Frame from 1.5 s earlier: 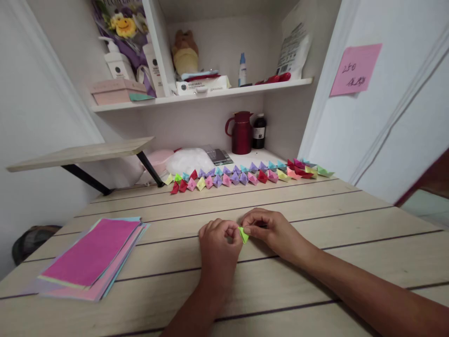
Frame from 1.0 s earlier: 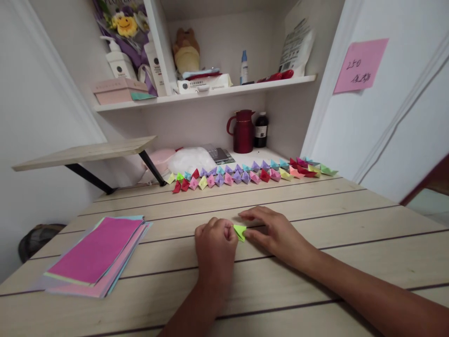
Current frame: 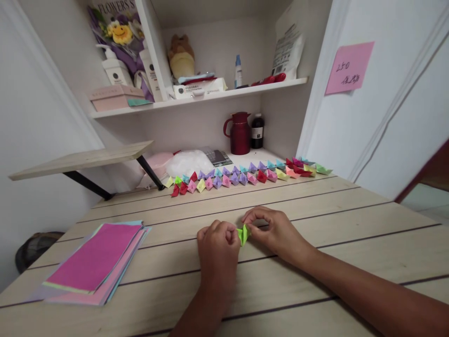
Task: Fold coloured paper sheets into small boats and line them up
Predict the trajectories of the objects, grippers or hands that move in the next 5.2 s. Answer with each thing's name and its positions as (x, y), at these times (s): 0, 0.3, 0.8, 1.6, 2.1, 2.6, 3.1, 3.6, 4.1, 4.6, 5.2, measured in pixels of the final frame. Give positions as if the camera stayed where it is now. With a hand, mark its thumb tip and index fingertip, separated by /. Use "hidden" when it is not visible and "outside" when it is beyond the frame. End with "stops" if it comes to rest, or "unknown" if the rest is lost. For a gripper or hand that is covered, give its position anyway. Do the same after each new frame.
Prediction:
lime green paper boat: (243, 235) (241, 235) (240, 241) (242, 247) (241, 246) (246, 245) (242, 239) (243, 229) (245, 226) (246, 230) (230, 216)
left hand: (230, 236)/(237, 238) (234, 236)/(237, 234) (235, 243)/(238, 238) (239, 252)/(236, 247) (234, 250)/(234, 236) (239, 250)/(242, 246) (239, 244)/(235, 246) (237, 238)/(233, 243) (232, 224)/(224, 220) (242, 236)/(241, 241) (226, 221)/(227, 232)
right hand: (251, 227)/(246, 228) (250, 228)/(247, 231) (246, 234)/(248, 233) (251, 246)/(239, 245) (246, 241)/(242, 242) (247, 241)/(246, 242) (245, 237)/(245, 244) (246, 235)/(252, 234) (248, 224)/(251, 211) (247, 232)/(249, 226) (244, 212)/(239, 213)

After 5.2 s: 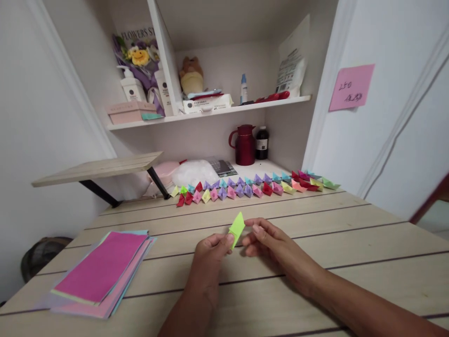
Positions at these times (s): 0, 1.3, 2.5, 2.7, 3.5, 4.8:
lime green paper boat: (236, 229) (255, 246) (249, 245) (249, 245) (255, 248) (254, 249)
left hand: (233, 235)/(234, 246) (250, 249)/(251, 260) (235, 259)/(237, 248) (235, 261)/(241, 248) (243, 259)/(249, 261) (237, 262)/(246, 258)
right hand: (252, 226)/(246, 227) (253, 229)/(259, 241) (264, 249)/(260, 240) (263, 246)/(261, 241) (257, 251)/(250, 247) (269, 247)/(255, 245)

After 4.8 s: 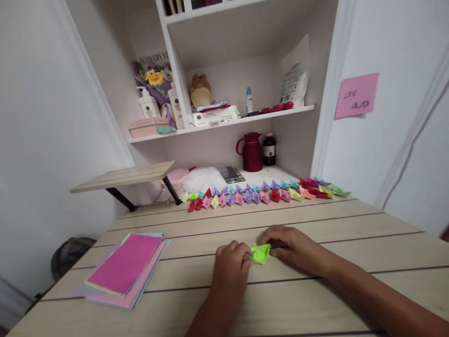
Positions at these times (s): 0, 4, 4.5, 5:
lime green paper boat: (260, 253) (183, 206) stops
left hand: (245, 265)/(253, 262) (182, 213)/(185, 211) (182, 213)/(179, 208) (175, 216)/(171, 206)

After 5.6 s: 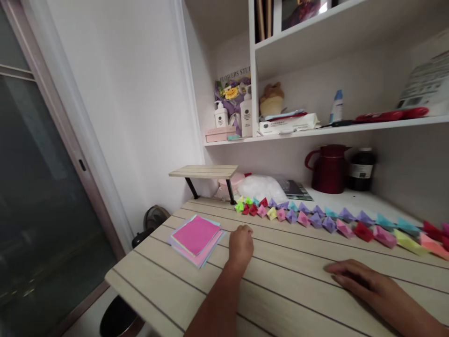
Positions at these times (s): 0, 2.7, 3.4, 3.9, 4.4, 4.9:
magenta paper sheet: (196, 234) (196, 228) (325, 280) (310, 263) (317, 280) (319, 283)
left hand: (249, 235)/(256, 234) (187, 231)/(188, 231) (306, 249)/(302, 248) (298, 246)/(297, 247) (311, 253)/(309, 244) (318, 257)/(309, 246)

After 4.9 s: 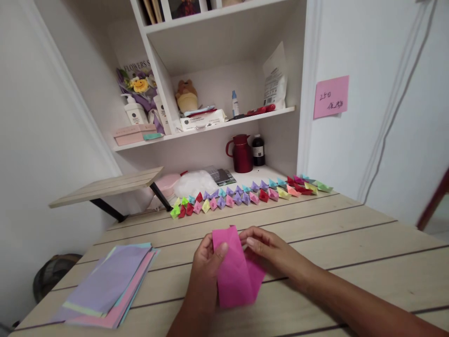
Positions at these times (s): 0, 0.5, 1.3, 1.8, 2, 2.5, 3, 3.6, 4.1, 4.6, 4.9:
magenta paper sheet: (236, 267) (236, 252) (231, 258) (233, 262) (240, 237) (233, 240) (243, 234) (228, 260) (231, 257) (229, 253) (232, 251)
left hand: (231, 244)/(227, 234) (228, 243)/(216, 225) (232, 248)/(238, 254) (225, 244)/(232, 254) (220, 246)/(223, 251) (234, 256)/(242, 247) (216, 242)/(216, 236) (229, 249)/(234, 234) (215, 240)/(232, 235) (216, 240)/(238, 237) (223, 241)/(245, 240)
right hand: (246, 243)/(242, 244) (245, 246)/(251, 247) (254, 234)/(252, 206) (252, 250)/(251, 255) (255, 235)/(261, 242) (253, 248)/(253, 255) (255, 230)/(260, 235) (242, 270)/(237, 275) (249, 259)/(240, 262) (245, 256)/(248, 259) (246, 250)/(255, 248)

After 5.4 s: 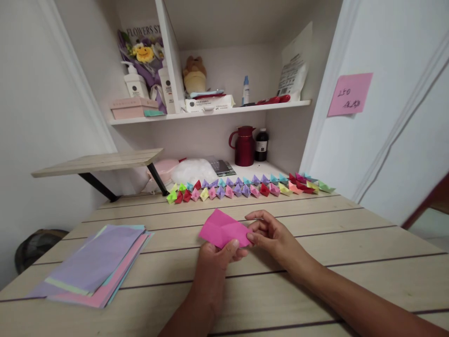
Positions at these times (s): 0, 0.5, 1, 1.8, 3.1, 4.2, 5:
magenta paper sheet: (224, 231) (229, 232) (236, 235) (255, 278) (241, 249) (238, 249) (239, 255)
left hand: (241, 239)/(240, 237) (245, 242)/(242, 242) (245, 247)/(241, 251) (248, 249)/(257, 261) (225, 233)/(233, 235) (248, 251)/(247, 252) (243, 258)/(245, 264)
right hand: (248, 235)/(248, 222) (246, 242)/(249, 242) (246, 245)/(247, 238) (256, 245)/(249, 252) (257, 245)/(247, 253) (246, 246)/(247, 231) (244, 250)/(240, 238)

